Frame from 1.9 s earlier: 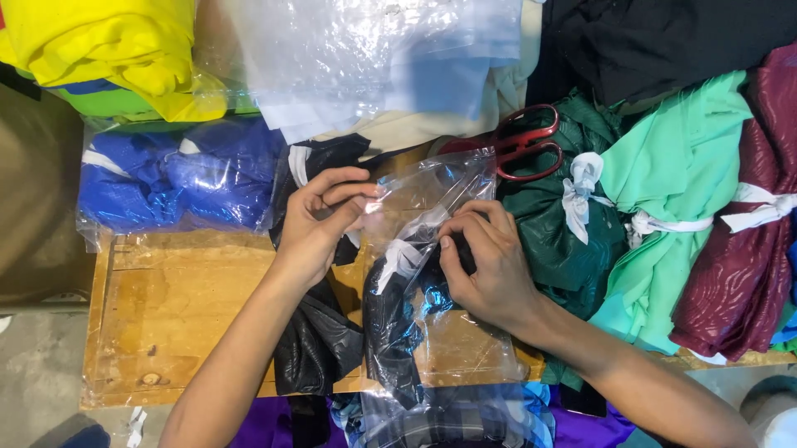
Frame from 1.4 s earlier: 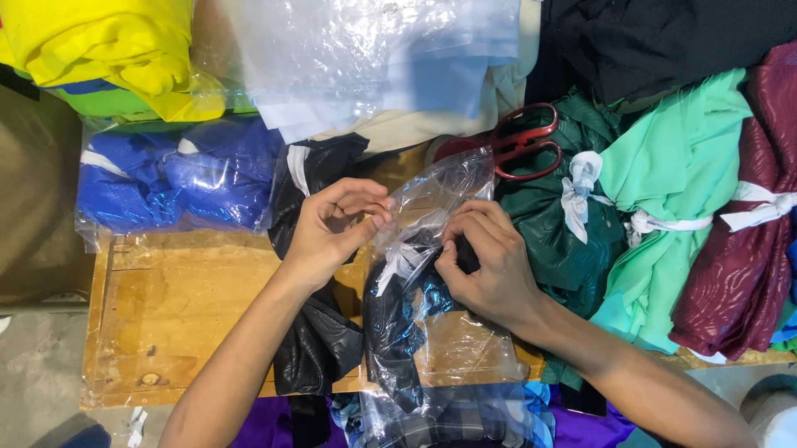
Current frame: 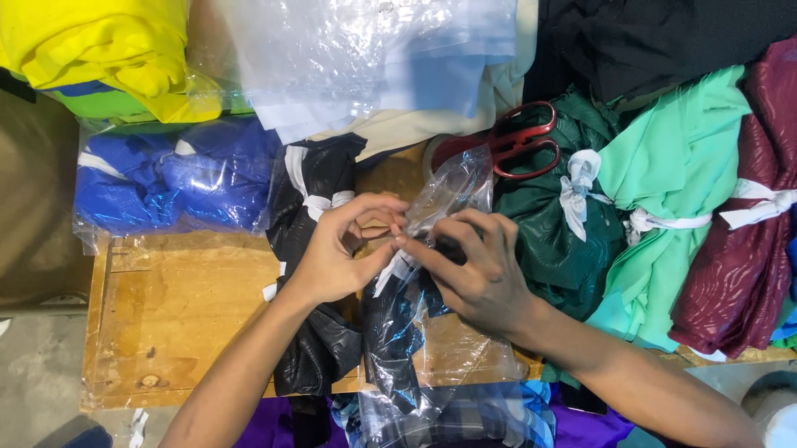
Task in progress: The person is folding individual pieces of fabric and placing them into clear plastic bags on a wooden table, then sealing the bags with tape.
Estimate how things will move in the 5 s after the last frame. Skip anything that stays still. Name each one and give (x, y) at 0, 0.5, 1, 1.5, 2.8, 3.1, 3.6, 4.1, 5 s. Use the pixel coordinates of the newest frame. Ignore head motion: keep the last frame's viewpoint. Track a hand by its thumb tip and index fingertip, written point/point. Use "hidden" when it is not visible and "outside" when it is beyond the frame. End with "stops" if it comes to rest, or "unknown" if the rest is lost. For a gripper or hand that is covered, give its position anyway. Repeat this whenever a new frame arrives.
black fabric bundle with white tie: (395, 289) (395, 289) (394, 290) (392, 290) (388, 298) (400, 296) (405, 293) (398, 290) (364, 268)
clear plastic bag: (438, 289) (438, 289) (439, 290) (436, 288) (420, 242) (471, 205) (526, 169) (566, 163) (589, 160)
left hand: (402, 247)/(407, 206) (398, 245)/(408, 205) (396, 233)/(397, 211) (375, 215)/(383, 200) (328, 193)/(354, 164) (399, 267)/(385, 157) (396, 337)/(411, 212) (409, 310)/(400, 179) (347, 168)/(343, 134)
right hand: (425, 261)/(412, 249) (426, 255)/(412, 249) (422, 254)/(414, 248) (424, 254)/(416, 240) (433, 255)/(430, 216) (481, 202)/(471, 179) (553, 196)/(543, 160) (612, 194)/(619, 145) (661, 177)/(749, 152)

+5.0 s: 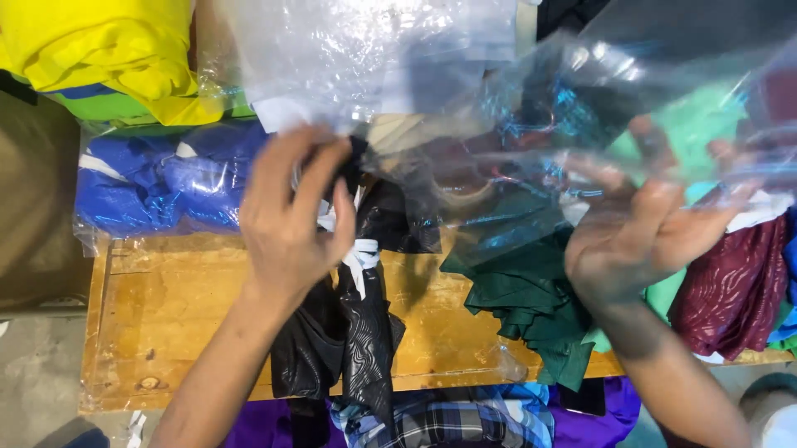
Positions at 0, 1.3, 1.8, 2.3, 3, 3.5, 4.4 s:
clear plastic bag: (585, 162) (315, 150) (390, 237) (408, 261) (428, 256) (497, 202) (503, 221)
clear plastic bag: hidden (406, 38) (394, 46) (373, 60) stops
left hand: (345, 169)/(342, 136) (300, 279)/(294, 249) (405, 338)/(400, 338) (428, 379)/(423, 380) (427, 422)/(433, 407) (394, 316)/(397, 312) (458, 370)/(456, 365)
right hand: (656, 179)/(743, 155) (515, 20)/(525, 14) unknown

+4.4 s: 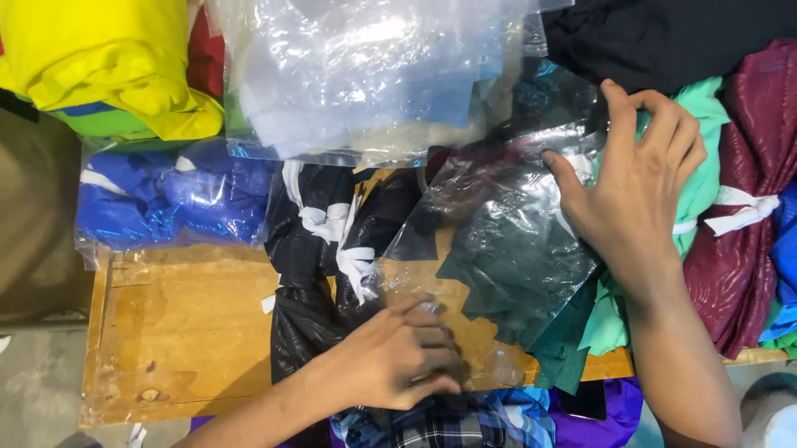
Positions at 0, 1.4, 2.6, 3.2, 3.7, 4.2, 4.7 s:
black fabric bundle with white tie: (364, 274) (360, 283) (330, 305) (321, 313) (318, 323) stops
clear plastic bag: (498, 230) (500, 236) (474, 235) (466, 233) (443, 246) (451, 283) (441, 296)
black fabric bundle with white tie: (303, 266) (303, 266) (282, 263) stops
left hand: (457, 377)/(455, 372) (380, 307)/(358, 297) (401, 265)/(397, 240) (386, 263)/(406, 230) (379, 279)/(421, 231) (440, 294)/(425, 241) (377, 250)/(387, 203)
right hand: (550, 154)/(609, 91) (590, 144)/(607, 107) (588, 127)/(580, 123) (449, 237)/(441, 200) (427, 256)/(428, 236) (453, 277)/(417, 210) (445, 288)/(415, 220)

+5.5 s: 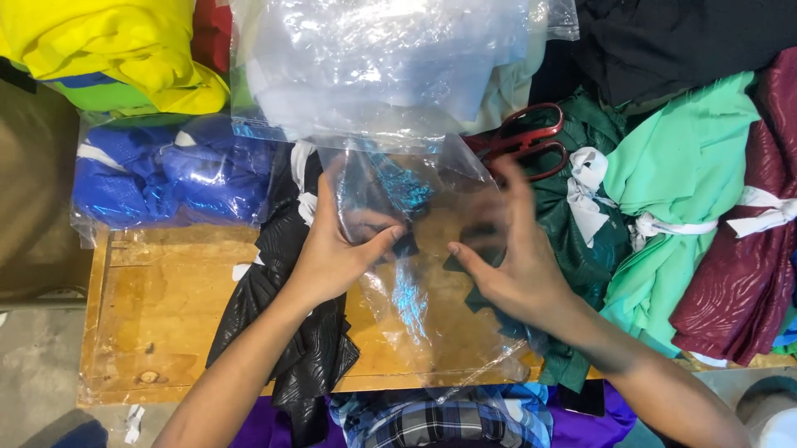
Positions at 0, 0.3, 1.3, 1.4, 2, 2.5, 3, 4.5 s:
clear plastic bag: (430, 261) (425, 261) (431, 283) (432, 282) (428, 290) (427, 292) (430, 287) (430, 298)
left hand: (396, 234)/(351, 159) (399, 239)/(350, 161) (395, 245)/(372, 164) (406, 252)/(381, 166) (386, 233)/(382, 192) (382, 232)/(386, 193) (400, 250)/(405, 205) (316, 209)/(299, 190)
right hand: (453, 248)/(505, 163) (447, 268)/(434, 249) (422, 316)/(407, 305) (425, 311)/(408, 288) (428, 281)/(405, 245) (423, 289)/(406, 262) (432, 274)/(428, 263) (537, 344)/(492, 338)

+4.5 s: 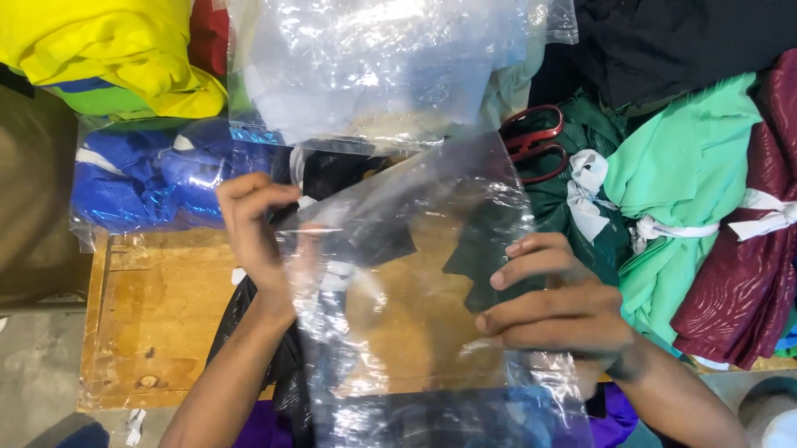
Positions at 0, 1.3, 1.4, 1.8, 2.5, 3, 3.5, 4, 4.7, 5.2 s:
black fabric bundle with white tie: (329, 289) (329, 289) (329, 289) (329, 289) (329, 289) (332, 286) (330, 303) (268, 365) (394, 334) (401, 326)
clear plastic bag: (430, 305) (429, 275) (429, 274) (429, 275) (424, 264) (424, 263) (425, 256) (421, 246) (415, 248) (421, 250)
left hand: (314, 215)/(298, 195) (349, 208)/(374, 190) (353, 210)/(376, 193) (345, 204)/(360, 184) (323, 224)/(330, 229) (343, 278)/(359, 195) (343, 311)/(356, 207) (236, 391)/(333, 286) (389, 359)/(451, 295) (392, 342)/(443, 304)
right hand: (537, 352)/(492, 344) (448, 368)/(457, 325) (447, 393)/(449, 335) (462, 410)/(441, 356) (433, 338)/(432, 325) (448, 329)/(436, 320) (435, 302)/(471, 305) (433, 320)/(446, 308) (442, 287)/(433, 282) (460, 344)/(423, 278)

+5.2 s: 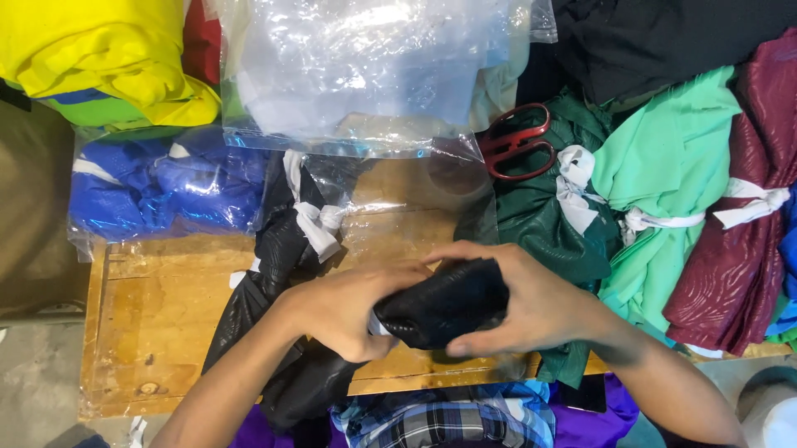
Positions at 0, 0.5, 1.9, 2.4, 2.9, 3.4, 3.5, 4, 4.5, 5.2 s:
black fabric bundle with white tie: (396, 321) (442, 335) (417, 231) (417, 253) (436, 283) (456, 261) (455, 258) (451, 261) (443, 271) (475, 255)
clear plastic bag: (411, 243) (417, 255) (420, 280) (420, 280) (420, 280) (420, 280) (415, 277) (374, 282) (250, 253) (275, 254)
left hand: (388, 338)/(438, 300) (416, 304)/(427, 309) (388, 255)/(397, 208) (414, 275)/(404, 212) (412, 296)/(418, 262) (340, 212)/(332, 188) (332, 211)/(328, 181) (284, 197)/(288, 239) (115, 215)/(143, 221) (206, 296)/(176, 267)
right hand: (454, 336)/(416, 273) (512, 319)/(483, 288) (476, 247)/(480, 222) (450, 280)/(461, 199) (412, 358)/(467, 205) (437, 300)/(463, 210) (436, 295)/(464, 208) (434, 297)/(455, 208) (428, 312)/(437, 220) (456, 276)/(462, 213)

